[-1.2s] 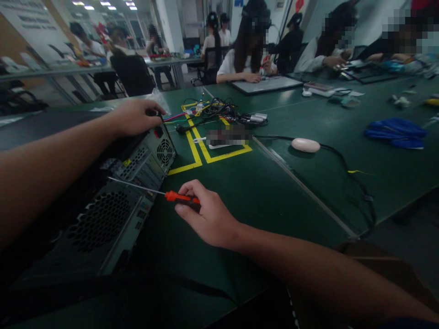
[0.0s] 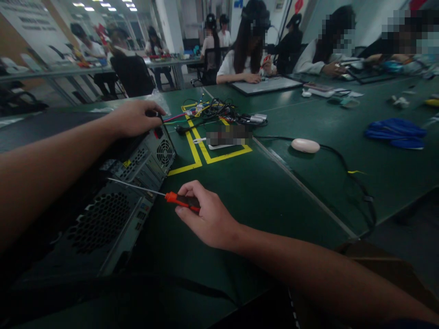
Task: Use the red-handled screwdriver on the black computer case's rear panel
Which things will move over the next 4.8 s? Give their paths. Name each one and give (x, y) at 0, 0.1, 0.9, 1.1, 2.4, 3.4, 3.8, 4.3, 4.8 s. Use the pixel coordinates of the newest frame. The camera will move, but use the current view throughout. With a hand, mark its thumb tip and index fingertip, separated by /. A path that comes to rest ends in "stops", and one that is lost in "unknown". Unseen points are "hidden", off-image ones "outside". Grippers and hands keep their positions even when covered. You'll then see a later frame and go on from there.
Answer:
right hand: (176, 209)/(178, 199) (177, 208)/(178, 199) (176, 207)/(178, 199) (175, 208)/(178, 199) (176, 207)/(180, 198) (176, 199)/(177, 201) (178, 208)/(180, 197) stops

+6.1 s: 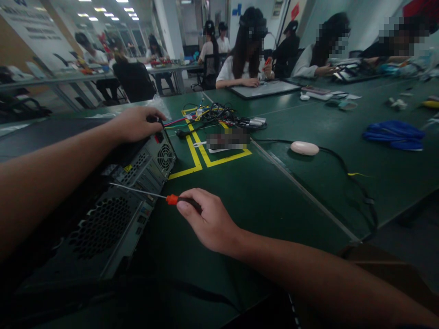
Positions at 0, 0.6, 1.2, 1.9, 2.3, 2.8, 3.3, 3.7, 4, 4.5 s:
right hand: (177, 203)/(176, 203) (177, 212)/(179, 203) (177, 211)/(178, 202) (175, 211)/(179, 203) (175, 210)/(178, 204) (176, 204)/(174, 206) (179, 212)/(180, 203) stops

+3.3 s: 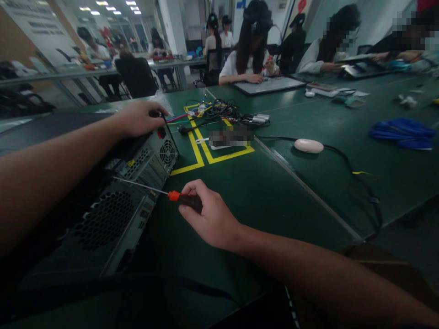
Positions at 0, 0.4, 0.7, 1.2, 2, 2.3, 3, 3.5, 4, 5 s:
right hand: (182, 207)/(182, 199) (181, 208)/(181, 199) (180, 208)/(181, 199) (179, 207)/(181, 199) (177, 205)/(180, 198) (179, 198)/(178, 201) (181, 206)/(181, 199) (180, 206)/(181, 199) (179, 206)/(181, 198) (181, 209)/(183, 198)

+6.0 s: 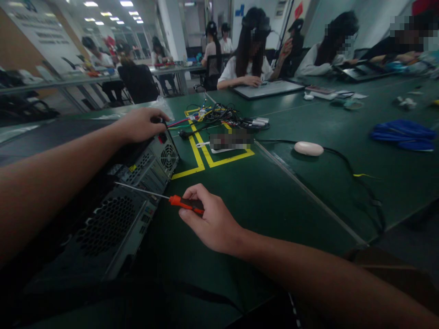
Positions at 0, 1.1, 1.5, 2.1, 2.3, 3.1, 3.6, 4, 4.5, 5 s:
red-handled screwdriver: (172, 200) (173, 198) (177, 194) (175, 193) (175, 191) (176, 196) stops
right hand: (180, 212)/(183, 203) (181, 202)/(179, 203) (182, 208)/(188, 199) (189, 208)/(190, 196) (191, 203)/(190, 191) (189, 208)/(190, 196) (187, 211)/(187, 200) (187, 209)/(188, 199) (184, 208)/(187, 200) (184, 199)/(182, 200)

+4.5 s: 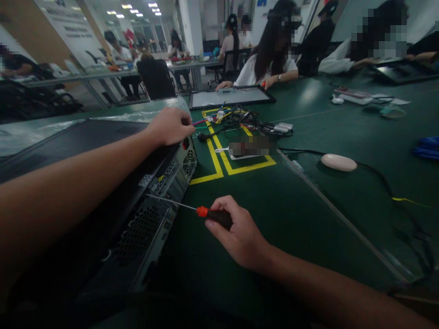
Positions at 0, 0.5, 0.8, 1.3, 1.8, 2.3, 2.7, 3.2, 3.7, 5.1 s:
left hand: (192, 130)/(191, 130) (191, 128)/(189, 129) (214, 155)/(214, 149) (207, 167)/(213, 159) (208, 167)/(213, 159) (208, 168)/(213, 159) (209, 168)/(213, 159) (202, 144)/(194, 134) (193, 131)/(189, 128) (192, 131)/(190, 136)
right hand: (208, 224)/(211, 216) (209, 216)/(206, 216) (207, 225)/(208, 214) (209, 223)/(211, 217) (209, 223)/(209, 217) (210, 215)/(206, 217) (209, 224)/(211, 216) (210, 222)/(210, 217) (210, 221)/(209, 214) (208, 225)/(210, 218)

